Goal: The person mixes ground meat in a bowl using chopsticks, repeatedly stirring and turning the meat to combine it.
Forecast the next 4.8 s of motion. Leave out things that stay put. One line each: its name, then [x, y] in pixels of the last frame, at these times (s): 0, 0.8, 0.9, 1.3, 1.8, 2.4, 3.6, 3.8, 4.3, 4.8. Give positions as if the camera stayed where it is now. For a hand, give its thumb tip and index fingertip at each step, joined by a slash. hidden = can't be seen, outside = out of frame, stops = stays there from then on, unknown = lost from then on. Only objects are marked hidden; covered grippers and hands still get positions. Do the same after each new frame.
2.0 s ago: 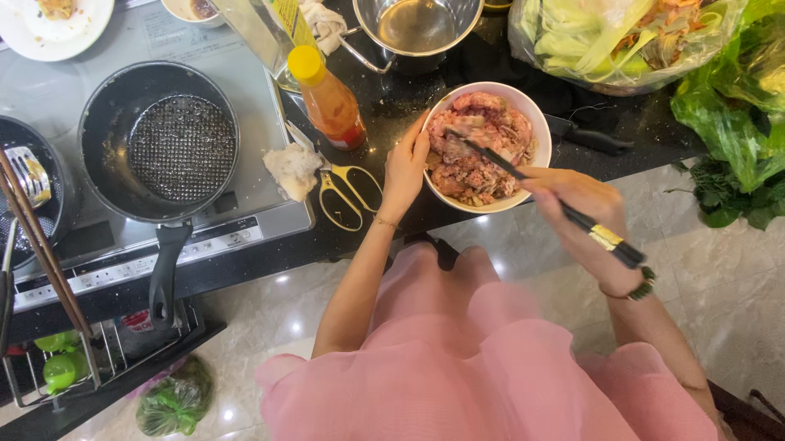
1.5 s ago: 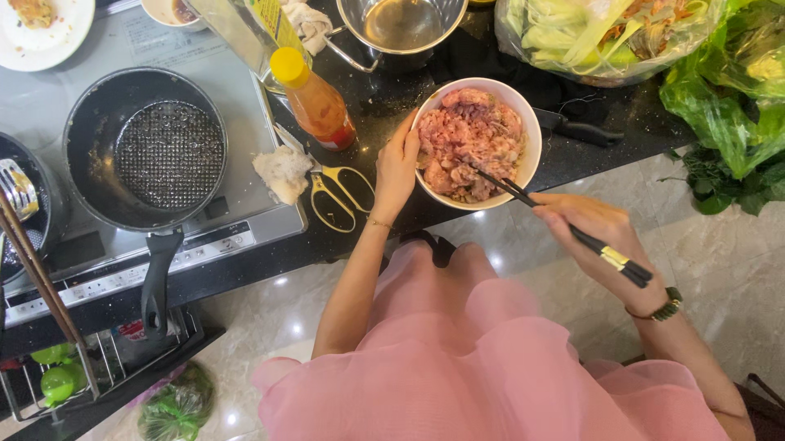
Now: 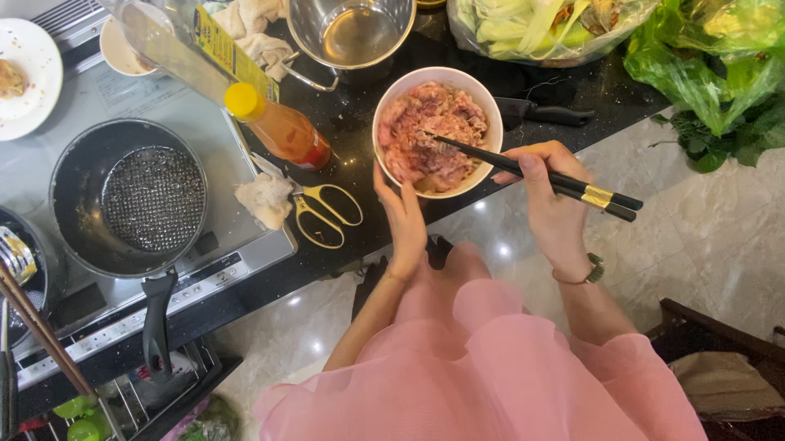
black chopsticks with gold bands: [536, 174] [570, 171] [556, 173] [542, 169] [566, 204] [582, 174] [491, 192] [481, 202] [543, 154] [500, 190]
white bowl of ground meat: [438, 132] [433, 136] [437, 137] [447, 138] [446, 139] [457, 143] [448, 125] stops
left hand: [405, 184]/[379, 161] [409, 190]/[375, 166] [418, 194]/[383, 172] [408, 185]/[379, 164] [413, 185]/[382, 159] [428, 190]/[388, 152] [417, 169]/[380, 128] [417, 167]/[380, 128] [411, 175]/[374, 138] [408, 173]/[375, 136]
right hand: [526, 154]/[512, 158] [561, 156]/[559, 158] [551, 163]/[549, 163] [548, 158]/[542, 161] [555, 192]/[558, 192] [578, 160]/[571, 164] [482, 195]/[486, 188] [476, 212]/[475, 202] [530, 147]/[531, 148] [486, 196]/[490, 185]

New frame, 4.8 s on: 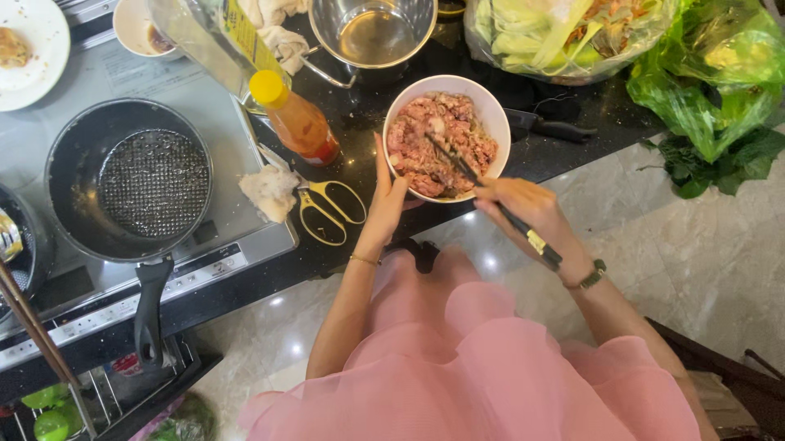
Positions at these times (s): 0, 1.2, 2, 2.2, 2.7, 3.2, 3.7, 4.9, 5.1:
black chopsticks with gold bands: [494, 200] [576, 136] [553, 181] [535, 205] [479, 214] [551, 166] [502, 183] [498, 147] [535, 146]
left hand: [405, 177]/[376, 138] [384, 162]/[374, 123] stops
right hand: [480, 205]/[485, 194] [548, 134]/[550, 138] [543, 164]/[538, 170] [520, 193]/[517, 191] [464, 217]/[468, 206] [524, 157]/[519, 154] [477, 177]/[475, 173] [479, 136]/[481, 143] [516, 132]/[516, 136]

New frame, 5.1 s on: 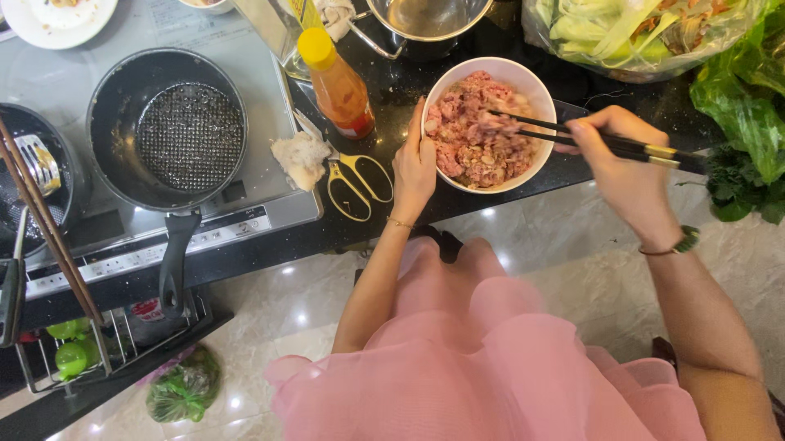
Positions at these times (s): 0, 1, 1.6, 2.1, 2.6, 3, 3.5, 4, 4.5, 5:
black chopsticks with gold bands: [594, 142] [603, 147] [533, 144] [582, 205] [603, 228] [598, 174] [592, 148] [557, 210] [555, 242] [597, 124]
white bowl of ground meat: [488, 125] [485, 123] [486, 126] [484, 125] [472, 142] [473, 143] stops
left hand: [425, 139]/[418, 96] [422, 135]/[415, 95] [422, 139]/[416, 100] [424, 151]/[413, 112] [438, 189]/[400, 171] [436, 189]/[407, 146] [435, 185]/[406, 138] [438, 181]/[410, 140] [435, 182]/[410, 141] [439, 184]/[415, 145]
right hand: [575, 125]/[574, 128] [574, 135]/[573, 138] [507, 143]/[512, 133] [558, 200]/[560, 188] [593, 210]/[592, 208] [597, 150]/[586, 156] [591, 127]/[578, 131] [540, 221]/[544, 206] [538, 253]/[533, 233] [578, 102]/[574, 110]

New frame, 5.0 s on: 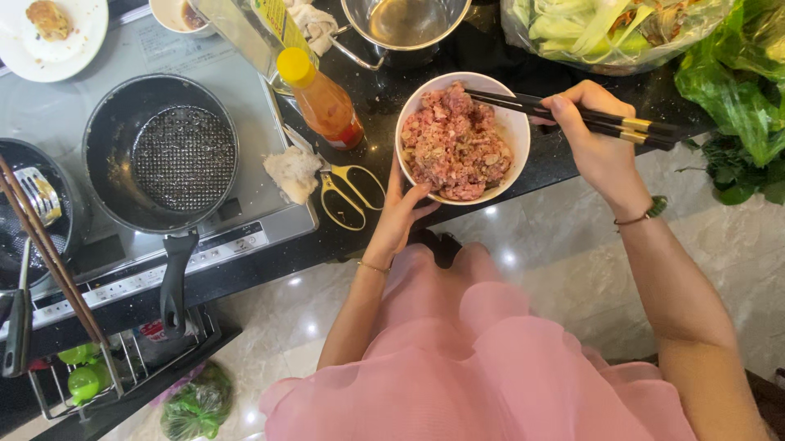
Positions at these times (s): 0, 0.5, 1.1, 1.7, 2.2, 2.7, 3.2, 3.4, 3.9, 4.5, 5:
black chopsticks with gold bands: [573, 116] [548, 200] [539, 165] [588, 177] [533, 163] [585, 159] [528, 163] [564, 148] [557, 130] [544, 200] [598, 163]
right hand: [552, 95]/[550, 104] [527, 202]/[526, 191] [514, 167]/[514, 155] [558, 158]/[556, 163] [504, 158]/[508, 152] [554, 146]/[554, 151] [495, 156]/[498, 158] [529, 135]/[532, 138] [529, 131]/[533, 116] [521, 203]/[519, 190] [588, 146]/[583, 153]

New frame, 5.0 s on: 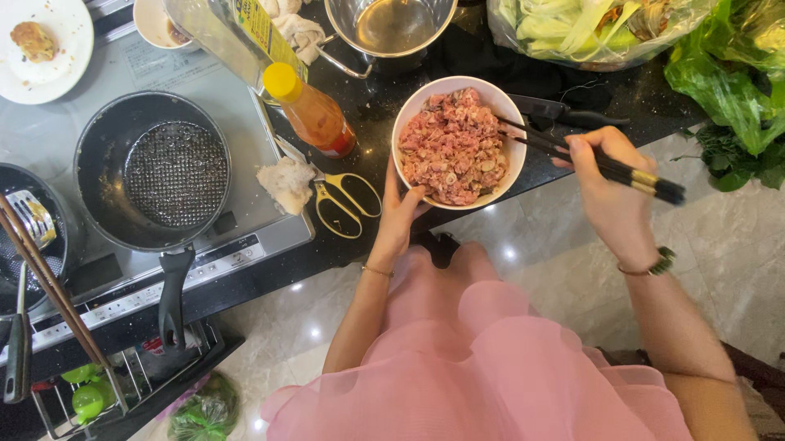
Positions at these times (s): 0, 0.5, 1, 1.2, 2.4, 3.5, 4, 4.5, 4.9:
black chopsticks with gold bands: [589, 158] [563, 102] [558, 151] [557, 202] [552, 102] [511, 194] [564, 113] [560, 139] [615, 109]
right hand: [577, 141]/[573, 148] [552, 71]/[535, 85] [543, 150]/[536, 147] [543, 206]/[534, 194] [516, 109]/[517, 108] [481, 197]/[479, 185] [547, 94]/[543, 106] [562, 95]/[558, 108] [643, 79]/[634, 102]

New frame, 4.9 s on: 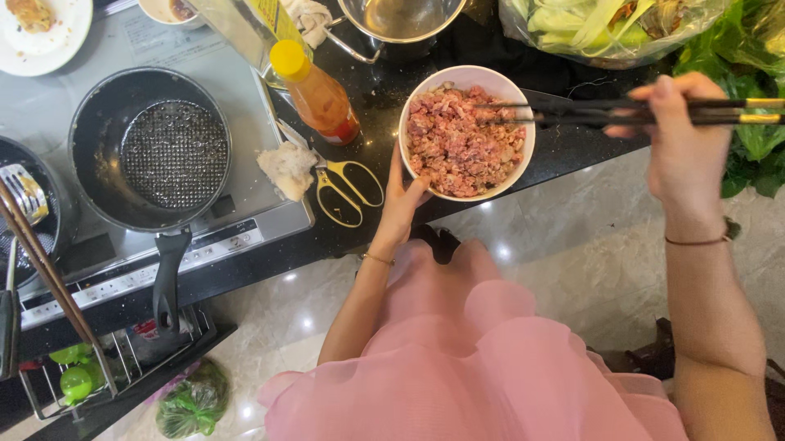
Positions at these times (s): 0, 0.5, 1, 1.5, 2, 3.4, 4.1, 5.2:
black chopsticks with gold bands: [632, 113] [531, 114] [601, 116] [519, 100] [561, 153] [628, 185] [467, 201] [485, 217]
left hand: [427, 178]/[401, 140] [425, 177]/[401, 139] [427, 178]/[400, 137] [427, 176]/[400, 138] [428, 177]/[402, 136] [413, 187]/[383, 164] [409, 185]/[387, 149] [410, 183]/[385, 145]
right hand: [662, 83]/[652, 106] [520, 91]/[516, 107] [562, 112]/[560, 122] [505, 86]/[507, 97] [526, 167]/[527, 151] [608, 162]/[599, 168] [451, 183]/[461, 185] [472, 212]/[473, 207]

